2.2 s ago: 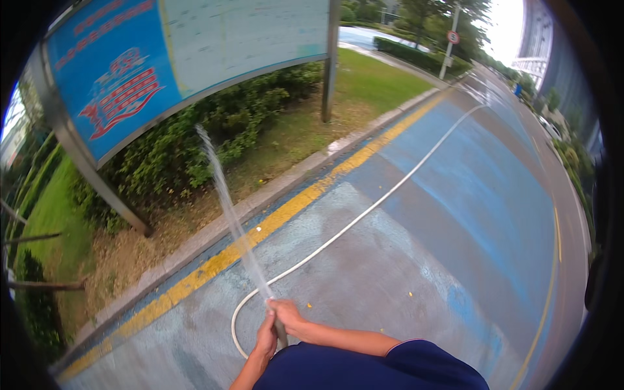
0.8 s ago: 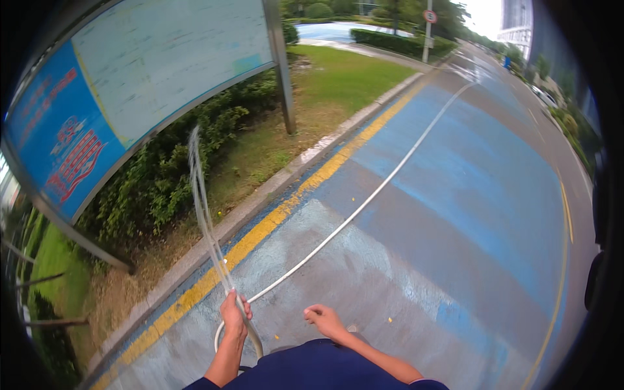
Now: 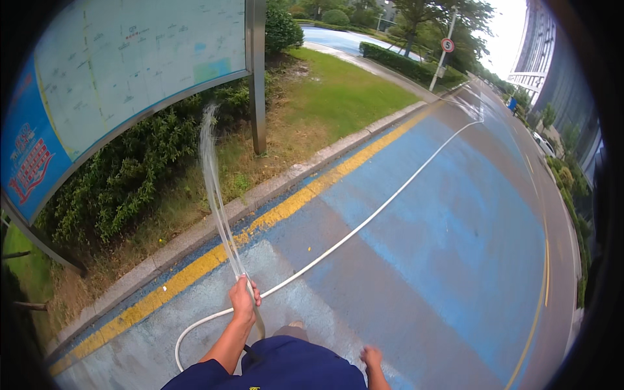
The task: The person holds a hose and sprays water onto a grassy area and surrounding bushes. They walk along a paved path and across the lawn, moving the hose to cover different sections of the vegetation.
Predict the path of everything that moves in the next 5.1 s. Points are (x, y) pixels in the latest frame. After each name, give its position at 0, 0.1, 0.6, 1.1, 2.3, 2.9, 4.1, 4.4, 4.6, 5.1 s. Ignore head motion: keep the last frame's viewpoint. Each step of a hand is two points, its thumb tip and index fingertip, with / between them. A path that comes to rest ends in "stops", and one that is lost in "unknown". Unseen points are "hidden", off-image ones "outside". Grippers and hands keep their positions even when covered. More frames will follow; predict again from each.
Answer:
long white garden hose: (259, 323) (275, 305) (336, 251) (393, 199) (424, 118) (423, 99) (432, 91) (434, 89) (436, 89) (442, 87)
left hand: (242, 276)/(252, 285) (256, 257)/(267, 267) (314, 212)/(322, 219) (378, 172)/(384, 179) (411, 101)/(414, 106) (418, 92)/(420, 95) (432, 97)/(431, 99) (434, 94)/(432, 97) (436, 94)/(434, 96) (441, 92)/(440, 93)
right hand: (366, 347)/(364, 350) (390, 369)/(388, 370) (406, 311)/(404, 313) (427, 219)/(425, 223) (430, 127)/(428, 131) (421, 95)/(418, 98) (429, 82)/(429, 83) (431, 80)/(432, 81) (434, 80)/(435, 81) (440, 78)/(440, 80)

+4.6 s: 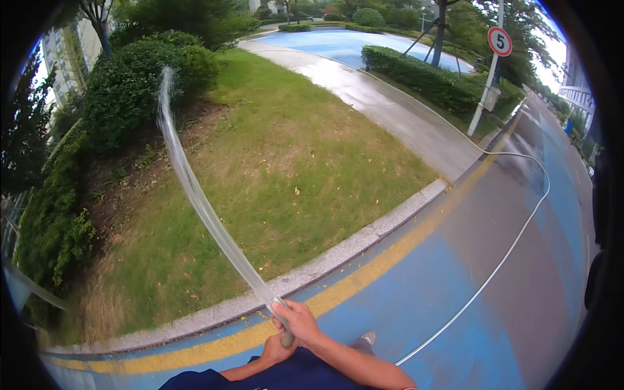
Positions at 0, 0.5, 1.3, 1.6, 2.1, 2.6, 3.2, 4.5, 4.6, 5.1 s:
long white garden hose: (287, 338) (400, 270) (444, 189) (465, 165) (465, 141) (459, 124) (449, 98) (392, 63) (387, 61) (369, 55)
left hand: (299, 340)/(294, 339) (399, 278)/(389, 282) (441, 201)/(434, 207) (460, 177)/(454, 178) (462, 152)/(458, 153) (457, 134)/(454, 138) (449, 104)/(447, 108) (395, 66)/(394, 70) (390, 64)/(389, 68) (372, 57)/(372, 62)
right hand: (276, 304)/(275, 316) (400, 225)/(400, 238) (439, 158)/(442, 165) (459, 137)/(463, 144) (457, 118)/(461, 124) (452, 105)/(454, 109) (441, 85)/(443, 87) (384, 55)/(385, 57) (379, 55)/(381, 56) (362, 49)/(363, 50)

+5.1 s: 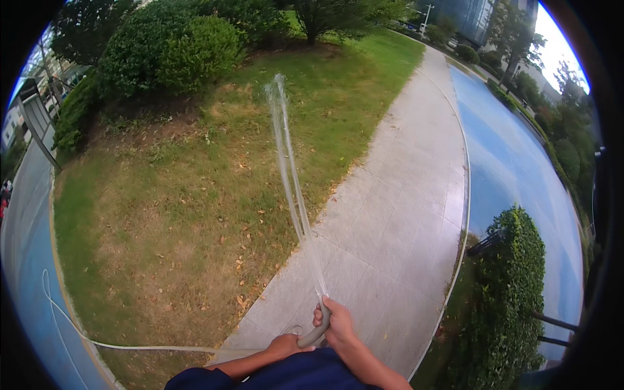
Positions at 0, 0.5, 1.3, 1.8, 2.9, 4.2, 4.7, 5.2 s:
long white garden hose: (312, 336) (356, 244) (407, 145) (407, 119) (426, 95) (433, 80) (433, 76) (437, 70)
left hand: (313, 349)/(301, 347) (361, 258)/(347, 263) (407, 157)/(400, 163) (410, 127)/(403, 134) (427, 101)/(422, 106) (435, 84)/(432, 88) (435, 80)/(432, 83) (439, 74)/(436, 77)
right hand: (326, 298)/(320, 307) (359, 203)/(357, 211) (407, 122)/(406, 126) (404, 102)/(404, 104) (425, 83)/(424, 84) (429, 73)/(430, 73) (431, 69)/(431, 70) (435, 63)/(435, 64)

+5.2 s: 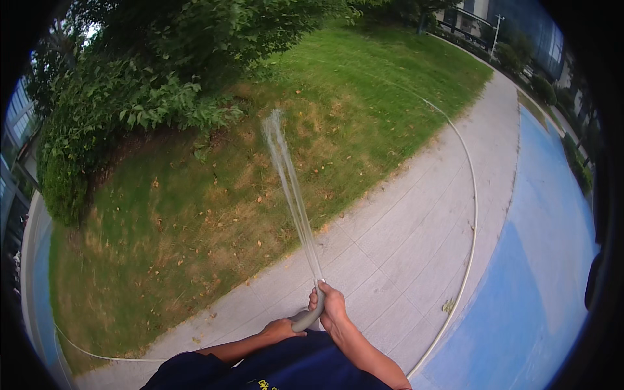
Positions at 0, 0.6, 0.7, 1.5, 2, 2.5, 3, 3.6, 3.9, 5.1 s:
long white garden hose: (306, 321) (411, 234) (415, 223) (454, 157) (460, 124) (462, 108) (464, 96) (456, 80) (454, 74) (427, 49)
left hand: (306, 336)/(296, 332) (407, 251)/(396, 252) (414, 239)/(403, 243) (457, 171)/(446, 179) (463, 136)/(456, 142) (465, 116)/(461, 122) (468, 102)/(464, 106) (460, 85)/(458, 89) (457, 79)/(456, 82) (429, 53)/(428, 57)
right hand: (322, 282)/(316, 290) (421, 198)/(417, 204) (423, 188)/(420, 194) (448, 131)/(449, 135) (454, 104)/(455, 108) (454, 92)/(456, 95) (457, 83)/(458, 85) (448, 70)/(450, 72) (446, 64)/(448, 66) (420, 41)/(421, 42)

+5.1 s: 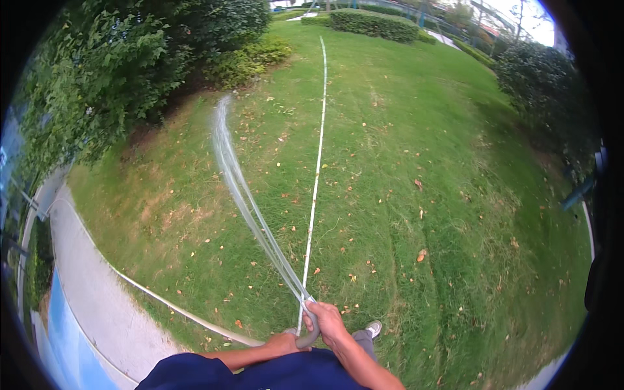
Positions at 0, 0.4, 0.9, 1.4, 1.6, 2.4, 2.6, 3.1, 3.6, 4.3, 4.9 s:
long white garden hose: (307, 340) (381, 300) (431, 221) (427, 158) (425, 140) (429, 91) (421, 80) (406, 70) (402, 55) (392, 45) (394, 38)
left hand: (310, 350)/(298, 346) (382, 311)/(365, 313) (428, 240)/(417, 243) (429, 172)/(421, 179) (426, 152)/(419, 159) (432, 101)/(428, 106) (424, 89)/(420, 94) (408, 75)/(404, 80) (405, 60)/(402, 64) (395, 50)/(392, 53) (396, 41)/(393, 44)
right hand: (308, 302)/(305, 312) (380, 258)/(379, 269) (430, 183)/(430, 190) (419, 129)/(421, 135) (419, 115)/(420, 120) (422, 74)/(423, 77) (414, 66)/(415, 68) (398, 58)/(400, 60) (397, 47)/(398, 48) (386, 38)/(387, 39) (389, 32)/(389, 33)

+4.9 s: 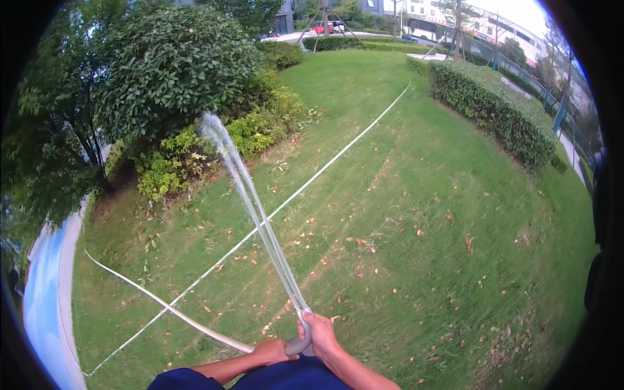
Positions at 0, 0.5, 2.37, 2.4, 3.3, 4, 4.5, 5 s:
long white garden hose: (297, 348) (394, 270) (478, 146) (478, 146) (501, 147) (521, 165) (534, 165) (551, 165)
left hand: (299, 359)/(291, 352) (389, 290)/(379, 292) (479, 156)/(474, 160) (478, 156)/(474, 160) (501, 156)/(498, 159) (521, 173)/(516, 175) (533, 174)/(530, 175) (550, 174)/(548, 177)
right hand: (305, 313)/(300, 320) (399, 232)/(396, 239) (472, 128)/(473, 131) (472, 127)/(473, 131) (495, 132)/(496, 135) (516, 147)/(518, 151) (531, 151)/(531, 153) (551, 155)/(552, 157)

